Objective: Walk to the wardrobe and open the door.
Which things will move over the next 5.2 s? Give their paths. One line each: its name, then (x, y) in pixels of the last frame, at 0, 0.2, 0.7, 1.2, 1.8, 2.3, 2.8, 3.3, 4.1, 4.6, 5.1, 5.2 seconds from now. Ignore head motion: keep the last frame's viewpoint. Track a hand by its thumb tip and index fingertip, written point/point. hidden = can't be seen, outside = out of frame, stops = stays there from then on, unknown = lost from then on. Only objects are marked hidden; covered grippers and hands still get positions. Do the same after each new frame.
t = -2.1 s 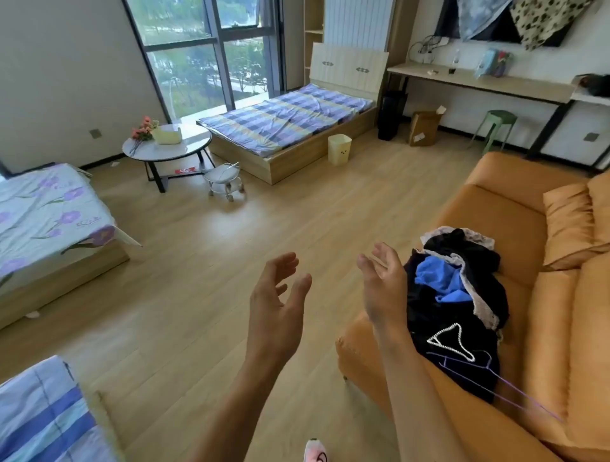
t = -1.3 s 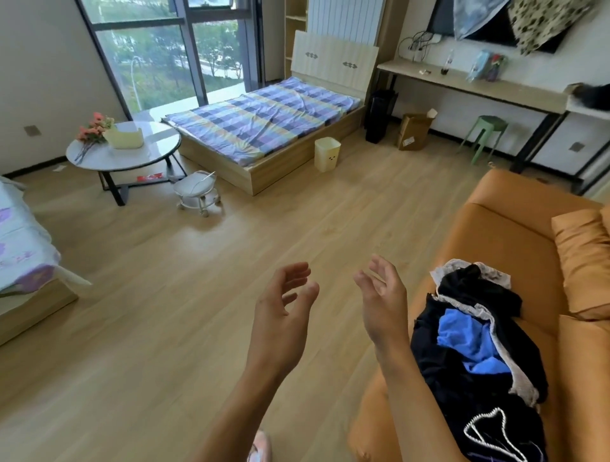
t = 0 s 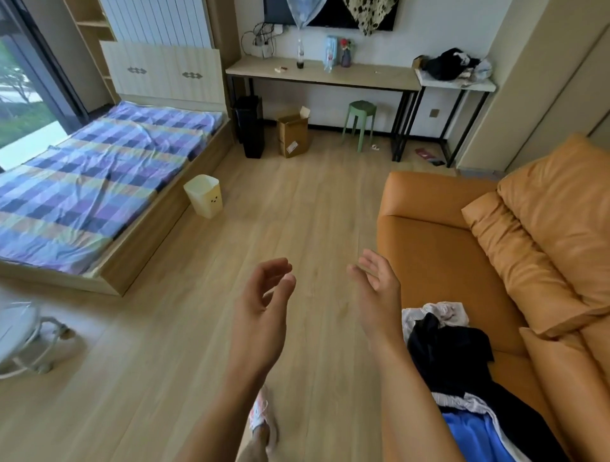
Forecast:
left hand: (287, 276)/(294, 263) (292, 204)/(297, 193) (321, 121)/(326, 120) (346, 84)/(350, 82) (360, 58)/(363, 58) (379, 48)/(382, 51) (415, 35)/(418, 39) (459, 40)/(462, 40) (549, 49)/(552, 52) (606, 58)/(609, 58) outside outside
right hand: (350, 265)/(361, 248) (346, 209)/(355, 197) (365, 136)/(372, 132) (374, 89)/(380, 87) (381, 72)/(386, 71) (396, 67)/(401, 67) (428, 51)/(431, 52) (466, 56)/(469, 58) (561, 61)/(565, 62) outside outside outside

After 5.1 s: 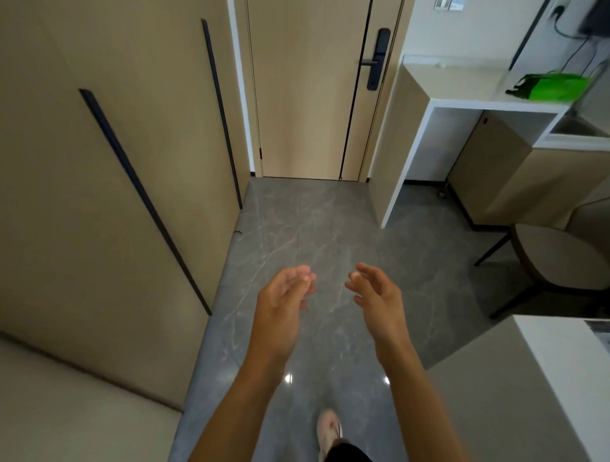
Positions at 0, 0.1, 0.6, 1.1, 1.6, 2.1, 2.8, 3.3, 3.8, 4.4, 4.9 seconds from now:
wooden wardrobe door with black handle: (228, 91) (228, 91) (228, 91) (228, 91) (228, 91) (228, 91) (228, 91) (199, 10) outside outside outside
left hand: (302, 276)/(313, 269) (300, 249)/(310, 244) (305, 127)/(311, 126) (310, 80)/(315, 80) (288, 63)/(292, 64) (255, 40)/(256, 40) (214, 33)/(215, 33) (224, 30)/(222, 29) outside outside outside
right hand: (352, 274)/(354, 265) (344, 246)/(345, 238) (329, 126)/(328, 126) (327, 86)/(327, 88) (304, 69)/(304, 71) (262, 41)/(259, 43) (205, 26)/(203, 24) (218, 31)/(212, 28) (255, 18)/(256, 27) (285, 15)/outside (288, 13)/outside

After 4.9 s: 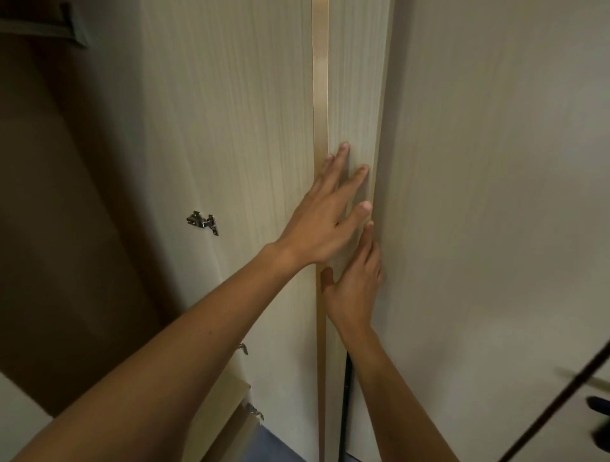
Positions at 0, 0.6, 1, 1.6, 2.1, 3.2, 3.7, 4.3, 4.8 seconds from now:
wooden wardrobe door with black handle: (284, 214) (305, 195) outside stops
plain wooden wardrobe door: (17, 414) (17, 414) (17, 414) outside outside hidden hidden hidden hidden
left hand: (365, 201)/(361, 165) (365, 202)/(372, 166) (292, 211)/(286, 169) outside outside unknown
right hand: (327, 267)/(371, 227) (336, 252)/(380, 213) (261, 292)/(286, 247) outside/(19, 326) outside unknown

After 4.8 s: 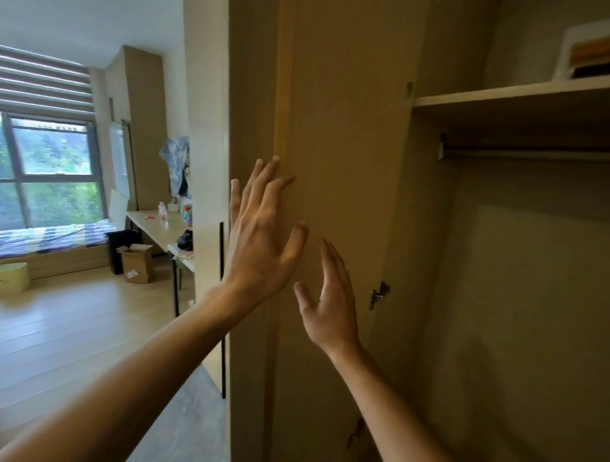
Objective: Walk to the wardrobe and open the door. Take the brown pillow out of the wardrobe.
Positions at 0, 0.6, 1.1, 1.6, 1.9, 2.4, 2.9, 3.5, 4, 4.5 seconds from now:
left hand: (304, 223)/(294, 177) (590, 177)/(579, 117) outside outside outside outside outside outside outside outside
right hand: (294, 273)/(323, 237) outside outside outside outside outside outside unknown

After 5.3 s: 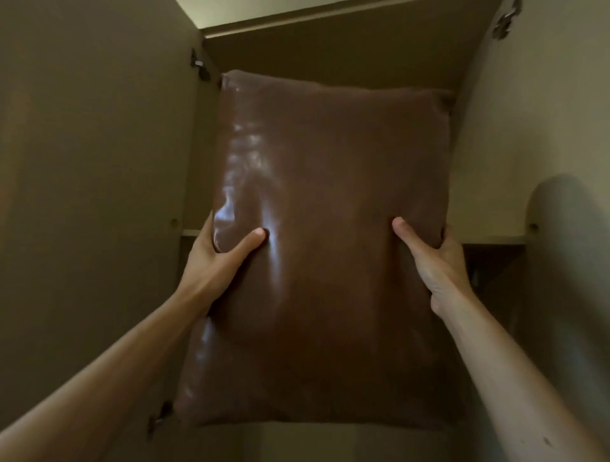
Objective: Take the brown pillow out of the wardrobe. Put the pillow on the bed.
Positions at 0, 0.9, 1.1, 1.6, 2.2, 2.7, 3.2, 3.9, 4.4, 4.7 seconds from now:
brown leather pillow: (326, 255) outside hidden hidden hidden outside outside outside outside outside
right hand: (396, 218)/(425, 211) outside unknown

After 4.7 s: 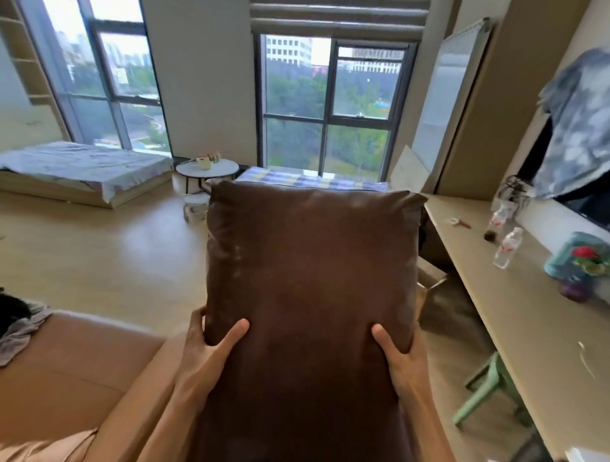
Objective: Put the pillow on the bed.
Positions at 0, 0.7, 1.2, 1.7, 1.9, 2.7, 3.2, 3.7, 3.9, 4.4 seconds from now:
brown leather pillow: (311, 329) (288, 207) (271, 169) (232, 151) (214, 146) (153, 126) (123, 120) (97, 115) (84, 112) (54, 112)
left hand: (247, 322)/(223, 305) (255, 201)/(242, 200) (248, 164)/(233, 166) (213, 148)/(198, 153) (196, 144)/(182, 148) (140, 121)/(126, 125) (108, 116)/(96, 120) (82, 111)/(71, 114) (70, 107)/(58, 110) (39, 106)/(26, 110)
right hand: (374, 325)/(396, 308) (317, 199)/(337, 201) (292, 165)/(299, 166) (251, 146)/(255, 147) (233, 140)/(237, 142) (170, 124)/(172, 126) (139, 118)/(142, 120) (113, 114)/(116, 115) (99, 111)/(101, 112) (69, 112)/(70, 112)

